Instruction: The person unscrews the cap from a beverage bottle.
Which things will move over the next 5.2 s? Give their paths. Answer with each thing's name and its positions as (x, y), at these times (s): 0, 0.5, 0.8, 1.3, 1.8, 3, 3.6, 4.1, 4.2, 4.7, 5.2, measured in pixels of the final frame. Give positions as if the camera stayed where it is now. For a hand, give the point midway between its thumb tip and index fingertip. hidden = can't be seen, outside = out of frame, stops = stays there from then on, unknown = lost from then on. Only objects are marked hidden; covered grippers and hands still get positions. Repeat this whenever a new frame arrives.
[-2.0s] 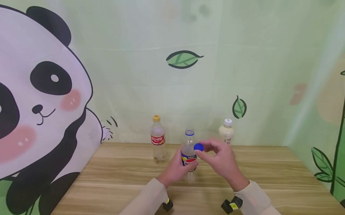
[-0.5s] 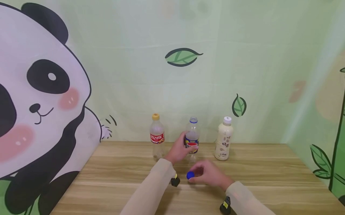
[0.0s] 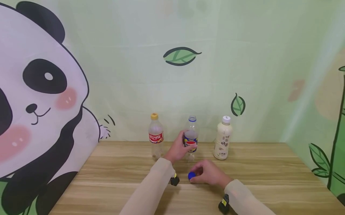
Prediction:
left hand: (190, 135) (189, 135) (189, 135) (188, 136) (185, 139) (197, 157) (208, 149) (212, 143) (212, 142) (211, 138) (216, 136)
right hand: (187, 172) (187, 173) (188, 174) (188, 173) (192, 163) (208, 145) (224, 123) (222, 117) stops

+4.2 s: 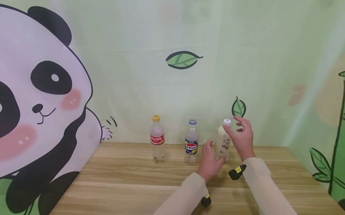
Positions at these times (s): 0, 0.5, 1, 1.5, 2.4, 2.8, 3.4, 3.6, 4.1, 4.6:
cream-colored milk tea bottle: (223, 143) (223, 143) (223, 143) (223, 143) (224, 147) (220, 154) (208, 167) (205, 170) (200, 177) (198, 179)
white bottle cap: (227, 122) (227, 122) (227, 122) (227, 122) (226, 123) (224, 127) (210, 139) (207, 142) (202, 150) (201, 152)
left hand: (213, 145) (211, 141) (216, 139) (219, 141) (221, 144) (219, 148) (210, 159) (207, 163) (203, 170) (203, 172)
right hand: (223, 119) (223, 120) (222, 120) (220, 121) (218, 122) (215, 126) (202, 137) (199, 141) (195, 148) (193, 150)

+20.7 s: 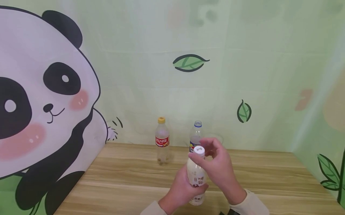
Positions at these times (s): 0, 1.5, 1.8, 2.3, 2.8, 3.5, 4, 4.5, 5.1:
cream-colored milk tea bottle: (197, 179) (198, 178) (199, 178) (204, 174) (211, 163) (219, 154) (222, 150) stops
white bottle cap: (199, 150) (200, 150) (201, 149) (211, 145) (220, 158) (221, 179) (222, 184) (225, 185) (227, 186)
left hand: (201, 171) (201, 171) (203, 170) (207, 165) (214, 155) (218, 150) (221, 145) stops
right hand: (191, 145) (192, 148) (193, 146) (202, 142) (212, 154) (212, 175) (213, 180) (217, 182) (219, 183)

